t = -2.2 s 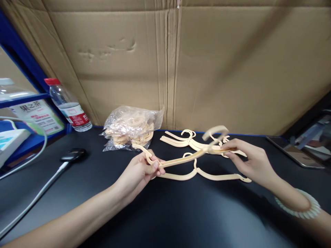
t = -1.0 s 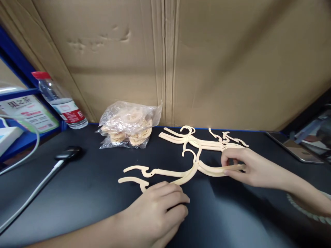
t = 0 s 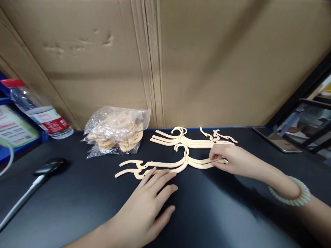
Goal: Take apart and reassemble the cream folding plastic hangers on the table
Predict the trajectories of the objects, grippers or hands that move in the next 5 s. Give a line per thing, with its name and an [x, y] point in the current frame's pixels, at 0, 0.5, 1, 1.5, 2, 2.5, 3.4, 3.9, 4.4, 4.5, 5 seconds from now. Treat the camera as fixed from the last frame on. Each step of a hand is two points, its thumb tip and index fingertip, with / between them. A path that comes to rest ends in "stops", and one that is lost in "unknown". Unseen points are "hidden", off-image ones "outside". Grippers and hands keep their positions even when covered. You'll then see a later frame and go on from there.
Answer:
cream folding plastic hanger: [179, 140] [179, 140] [179, 140] [179, 140] [179, 140] [180, 140] [198, 134] [201, 139] [197, 137] [194, 135] [189, 129]
cream hanger end piece: [218, 135] [218, 135] [222, 135] [195, 158] [170, 182] [158, 175] [137, 151] [141, 151] [137, 152] [136, 152] [130, 166]
left hand: [168, 205]/[180, 192] [168, 207]/[182, 198] [168, 206]/[183, 200] [175, 193]/[179, 179] [179, 183]/[174, 190] [173, 179]/[163, 186] [150, 154]/[147, 158] [153, 160]/[150, 164] [151, 160]/[145, 162] [151, 160]/[144, 161] [152, 162]/[144, 166]
right hand: [215, 160]/[214, 163] [236, 136]/[236, 138] [234, 138]/[236, 142] [201, 155]/[205, 164] [185, 181]/[186, 188] [205, 149]/[205, 149] [218, 141]/[215, 143] [220, 142]/[217, 142] [221, 142]/[217, 143] [221, 142]/[216, 142] [219, 141]/[215, 141]

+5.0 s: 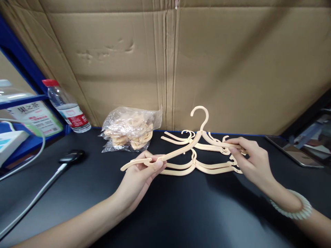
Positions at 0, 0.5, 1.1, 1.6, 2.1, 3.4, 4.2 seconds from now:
cream folding plastic hanger: [200, 132] [194, 151] [196, 172] [198, 165] stops
cream hanger end piece: [142, 162] [140, 189] [144, 174] [148, 170] stops
cream hanger end piece: [225, 138] [225, 138] [225, 138] [225, 138] [227, 140] [236, 135] [169, 171]
left hand: [164, 160]/[156, 164] [181, 217]/[192, 219] [178, 208]/[188, 209] [176, 202]/[185, 201] [175, 197]/[184, 198] [178, 197]/[186, 195] [175, 170]/[175, 177]
right hand: [230, 146]/[225, 146] [223, 158]/[225, 164] [227, 175]/[227, 176] [226, 173]/[227, 176] [226, 149]/[227, 154] [231, 140]/[231, 139] [213, 156]/[204, 146]

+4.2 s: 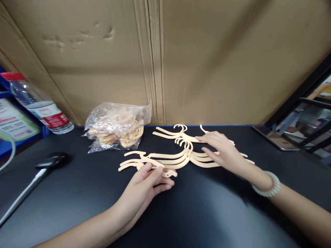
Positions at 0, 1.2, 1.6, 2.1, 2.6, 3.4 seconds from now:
cream folding plastic hanger: [182, 136] [192, 124] [194, 143] [195, 143] [197, 144] [190, 126]
cream hanger end piece: [158, 167] [133, 152] [134, 152] [134, 153] [134, 156] [139, 152]
left hand: [166, 165]/[166, 172] [151, 151]/[147, 154] [151, 155]/[147, 159] [153, 158]/[149, 161] [155, 162]/[145, 164] [165, 179]/[165, 184]
right hand: [203, 148]/[195, 139] [218, 133]/[216, 133] [220, 135]/[212, 134] [223, 134]/[213, 134] [223, 137]/[212, 135] [221, 138]/[217, 139]

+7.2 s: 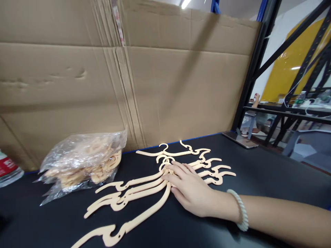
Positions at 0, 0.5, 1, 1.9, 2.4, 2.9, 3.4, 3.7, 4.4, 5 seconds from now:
cream folding plastic hanger: [163, 152] [163, 152] [163, 152] [163, 152] [165, 155] [168, 140] [194, 146] [193, 158] [192, 161] [184, 157]
cream hanger end piece: [188, 147] hidden hidden [149, 177] [132, 192] [134, 207] [114, 192] [114, 192] [114, 193] [104, 203]
right hand: [174, 187]/[162, 180] [185, 145]/[184, 148] unknown

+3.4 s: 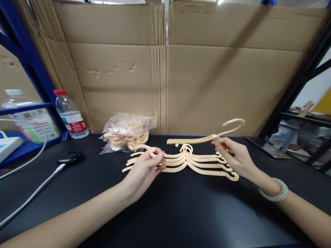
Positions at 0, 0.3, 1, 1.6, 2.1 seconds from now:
cream folding plastic hanger: [214, 137] [212, 145] [211, 147] [203, 143] [190, 148]
cream hanger end piece: [151, 151] [152, 150] [151, 152] [143, 158] [142, 180]
left hand: [167, 152]/[161, 157] [168, 154]/[162, 157] [166, 160]/[157, 161] [162, 159]/[153, 159] [189, 228]/[192, 229]
right hand: [218, 147]/[215, 146] [217, 151]/[211, 150] [219, 152]/[212, 151] [215, 155]/[208, 152] [205, 161]/[201, 163]

